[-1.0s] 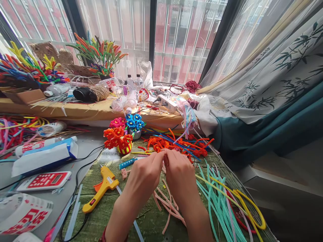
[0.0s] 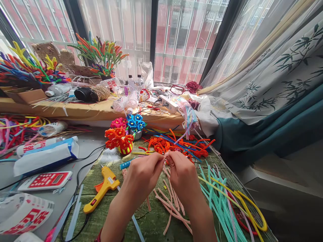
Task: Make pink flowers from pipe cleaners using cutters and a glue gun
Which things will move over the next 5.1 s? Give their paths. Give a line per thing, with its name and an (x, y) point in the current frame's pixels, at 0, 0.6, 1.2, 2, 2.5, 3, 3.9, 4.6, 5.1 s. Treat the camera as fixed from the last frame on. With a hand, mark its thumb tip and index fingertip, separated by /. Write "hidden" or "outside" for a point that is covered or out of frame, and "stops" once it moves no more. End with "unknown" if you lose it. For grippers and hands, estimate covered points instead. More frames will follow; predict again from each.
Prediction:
bunch of pink pipe cleaners: (166, 161) (166, 166) (166, 168) (170, 166) (170, 158) (173, 159) (174, 160) (174, 158) (177, 158)
left hand: (163, 161)/(164, 163) (163, 163)/(172, 155) (163, 163)/(165, 163) (172, 166)/(173, 176) (164, 161)/(169, 165) (170, 163)/(172, 165) (175, 162)/(175, 170) (169, 162)/(172, 165) (179, 162)/(179, 168)
right hand: (168, 157)/(163, 160) (170, 160)/(165, 165) (173, 164)/(168, 172) (178, 161)/(167, 165) (174, 156)/(170, 160) (174, 152)/(174, 162) (173, 154)/(174, 161) (173, 151)/(174, 160) (177, 154)/(180, 161)

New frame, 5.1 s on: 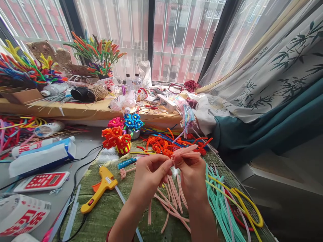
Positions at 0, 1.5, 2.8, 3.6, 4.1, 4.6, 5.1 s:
bunch of pink pipe cleaners: (174, 157) (186, 173) (180, 163) (177, 159) (183, 169) (174, 154) (179, 158)
left hand: (175, 161)/(175, 167) (189, 175)/(190, 182) (179, 165)/(180, 173) (178, 163)/(178, 168) (186, 174)/(183, 181) (168, 163)/(175, 162) (180, 163)/(180, 167)
right hand: (173, 153)/(176, 160) (192, 174)/(186, 178) (180, 163)/(178, 164) (175, 156)/(178, 164) (180, 162)/(182, 173) (172, 154)/(173, 157) (177, 158)/(179, 161)

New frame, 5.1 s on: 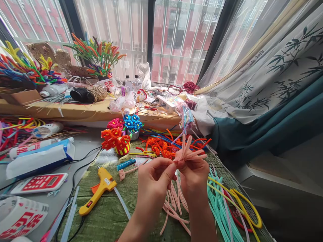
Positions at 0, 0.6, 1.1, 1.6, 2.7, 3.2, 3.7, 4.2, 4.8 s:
bunch of pink pipe cleaners: (178, 159) (171, 154) (163, 156) (167, 154) (166, 153) (165, 151) (165, 155) (164, 157) (162, 157)
left hand: (179, 164)/(179, 168) (163, 159)/(167, 160) (161, 156)/(159, 159) (164, 161)/(166, 161) (159, 158)/(170, 155) (160, 157)/(163, 153) (164, 159)/(164, 160) (169, 165)/(164, 159) (163, 160)/(162, 163)
right hand: (175, 159)/(178, 162) (166, 156)/(166, 160) (159, 163)/(159, 169) (167, 157)/(164, 162) (164, 157)/(163, 162) (166, 153)/(160, 156) (163, 157)/(162, 153) (163, 155)/(159, 151) (160, 158)/(159, 152)

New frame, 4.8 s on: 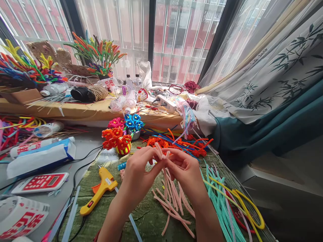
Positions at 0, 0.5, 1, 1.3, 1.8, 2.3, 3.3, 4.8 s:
bunch of pink pipe cleaners: (165, 157) (164, 159) (166, 158) (164, 161) (161, 154) (151, 149) (164, 157) (163, 164)
left hand: (165, 160)/(164, 163) (162, 156)/(163, 161) (167, 162)/(165, 167) (161, 156)/(162, 162) (153, 154)/(154, 154) (145, 148)/(144, 151) (161, 160)/(162, 160) (166, 161)/(164, 173)
right hand: (163, 158)/(161, 152) (163, 164)/(164, 160) (167, 162)/(167, 163) (172, 162)/(169, 162) (171, 162)/(165, 160) (158, 167)/(150, 163) (164, 159)/(155, 164) (169, 167)/(167, 166)

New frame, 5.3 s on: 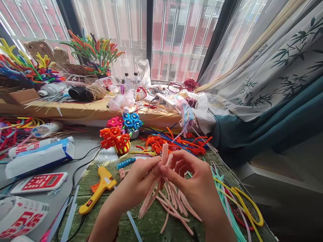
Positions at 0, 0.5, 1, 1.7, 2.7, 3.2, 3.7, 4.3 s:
bunch of pink pipe cleaners: (163, 168) (165, 165) (163, 164) (165, 163) (167, 163) (164, 154) (166, 160) (168, 170)
left hand: (167, 165)/(166, 181) (168, 166)/(166, 174) (164, 157)/(165, 169) (166, 157)/(165, 166) (162, 168)/(169, 167) (159, 159)/(160, 155) (161, 170)/(166, 166) (165, 180)/(174, 179)
right hand: (162, 166)/(165, 166) (179, 158)/(181, 169) (167, 170)/(163, 180) (173, 172)/(180, 185) (172, 174)/(161, 166) (170, 164)/(164, 155) (174, 168)/(164, 159) (174, 173)/(168, 165)

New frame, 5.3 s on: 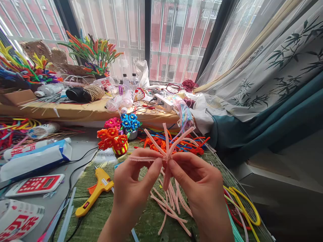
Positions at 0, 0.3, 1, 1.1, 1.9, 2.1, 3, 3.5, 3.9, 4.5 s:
bunch of pink pipe cleaners: (167, 158) (169, 157) (163, 160) (163, 162) (164, 163) (165, 162) (164, 160) (166, 160) (166, 160) (161, 159)
left hand: (160, 161)/(162, 159) (164, 158)/(167, 160) (165, 161)/(165, 164) (166, 163)/(166, 167) (169, 167)/(167, 170) (171, 169)/(168, 171) (162, 161)/(162, 162) (169, 167)/(169, 168) (161, 163)/(163, 157) (155, 160)/(164, 164)
right hand: (168, 161)/(166, 162) (168, 162)/(168, 160) (165, 163)/(161, 166) (164, 167)/(160, 169) (162, 165)/(161, 169) (162, 162)/(163, 168) (165, 164)/(161, 163) (165, 160)/(164, 163) (164, 158)/(164, 165) (160, 161)/(166, 156)

